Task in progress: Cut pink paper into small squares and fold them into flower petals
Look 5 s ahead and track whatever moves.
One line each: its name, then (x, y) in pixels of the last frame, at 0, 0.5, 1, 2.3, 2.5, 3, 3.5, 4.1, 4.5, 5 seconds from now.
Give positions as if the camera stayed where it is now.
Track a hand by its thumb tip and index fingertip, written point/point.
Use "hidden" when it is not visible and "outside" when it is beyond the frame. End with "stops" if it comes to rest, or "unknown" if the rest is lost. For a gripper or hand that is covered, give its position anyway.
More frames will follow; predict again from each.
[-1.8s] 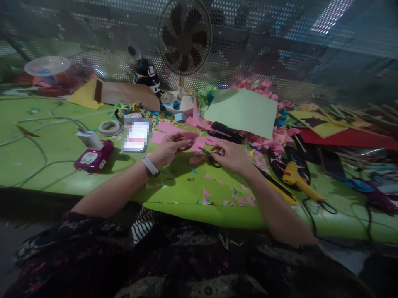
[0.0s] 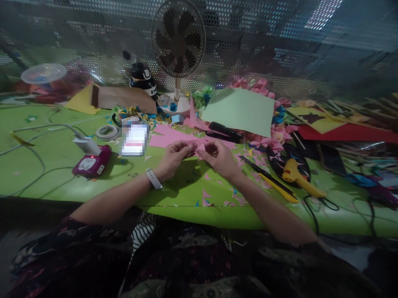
small folded pink paper piece: (199, 147) (199, 152) (199, 151) (198, 151) (199, 150) (199, 151) (198, 152) (199, 151) (195, 146) (191, 142)
left hand: (197, 145)/(194, 146) (198, 151)/(195, 152) (198, 151)/(194, 153) (198, 149)/(195, 150) (198, 149)/(195, 150) (196, 153)/(193, 150) (197, 157)/(193, 157) (197, 155)/(193, 154) (193, 150)/(189, 150) (187, 140)/(184, 140)
right hand: (195, 150)/(202, 148) (196, 157)/(203, 160) (197, 156)/(201, 155) (199, 155)/(195, 147) (200, 153)/(200, 144) (202, 153)/(201, 145) (201, 155)/(200, 147) (203, 153)/(201, 146) (221, 134)/(221, 126) (222, 139)/(222, 134)

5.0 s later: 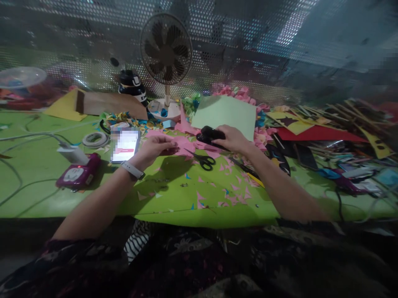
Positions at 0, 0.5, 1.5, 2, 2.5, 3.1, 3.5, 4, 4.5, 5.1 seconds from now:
small folded pink paper piece: (183, 147) (182, 157) (187, 171) stops
black stapler: (212, 137) (202, 171) stops
left hand: (180, 144)/(177, 145) (181, 160)/(176, 160) (190, 173)/(183, 168) (187, 173)/(182, 166) stops
right hand: (213, 142)/(213, 137) (204, 175)/(202, 170) unknown

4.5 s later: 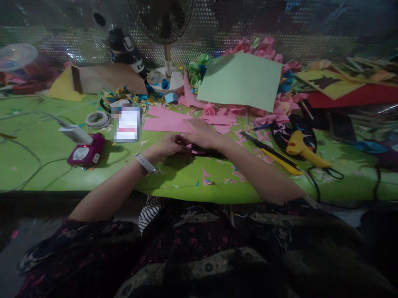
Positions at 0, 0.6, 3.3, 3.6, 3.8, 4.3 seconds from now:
small folded pink paper piece: (191, 149) (191, 149) hidden hidden hidden (191, 140)

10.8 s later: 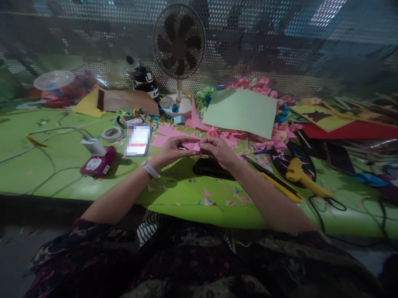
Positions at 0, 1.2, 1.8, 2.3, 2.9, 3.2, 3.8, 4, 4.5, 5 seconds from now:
left hand: (199, 154)/(200, 142) (197, 152)/(197, 140) (198, 154)/(197, 142) (197, 152)/(197, 143) (196, 152)/(197, 139) (197, 152)/(198, 138) (193, 143)/(193, 132) stops

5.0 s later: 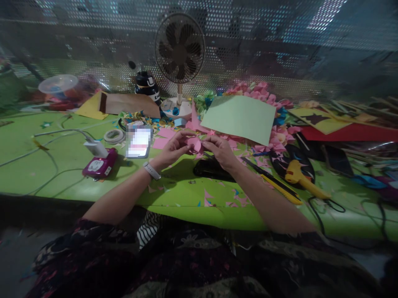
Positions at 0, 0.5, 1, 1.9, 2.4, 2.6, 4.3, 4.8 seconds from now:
small folded pink paper piece: (195, 145) (196, 146) (197, 148) (192, 149) (193, 149) (192, 149) (197, 153) (195, 152)
left hand: (194, 147)/(195, 136) (194, 147)/(195, 137) (195, 148)/(196, 139) (195, 146)/(190, 142) (195, 146)/(190, 142) (195, 146)/(190, 142) (201, 162)/(202, 144) (199, 159)/(198, 142)
right hand: (200, 142)/(200, 146) (199, 142)/(200, 146) (197, 147)/(200, 148) (194, 153)/(196, 153) (195, 153)/(197, 152) (195, 153)/(197, 152) (200, 155)/(199, 160) (196, 150)/(196, 155)

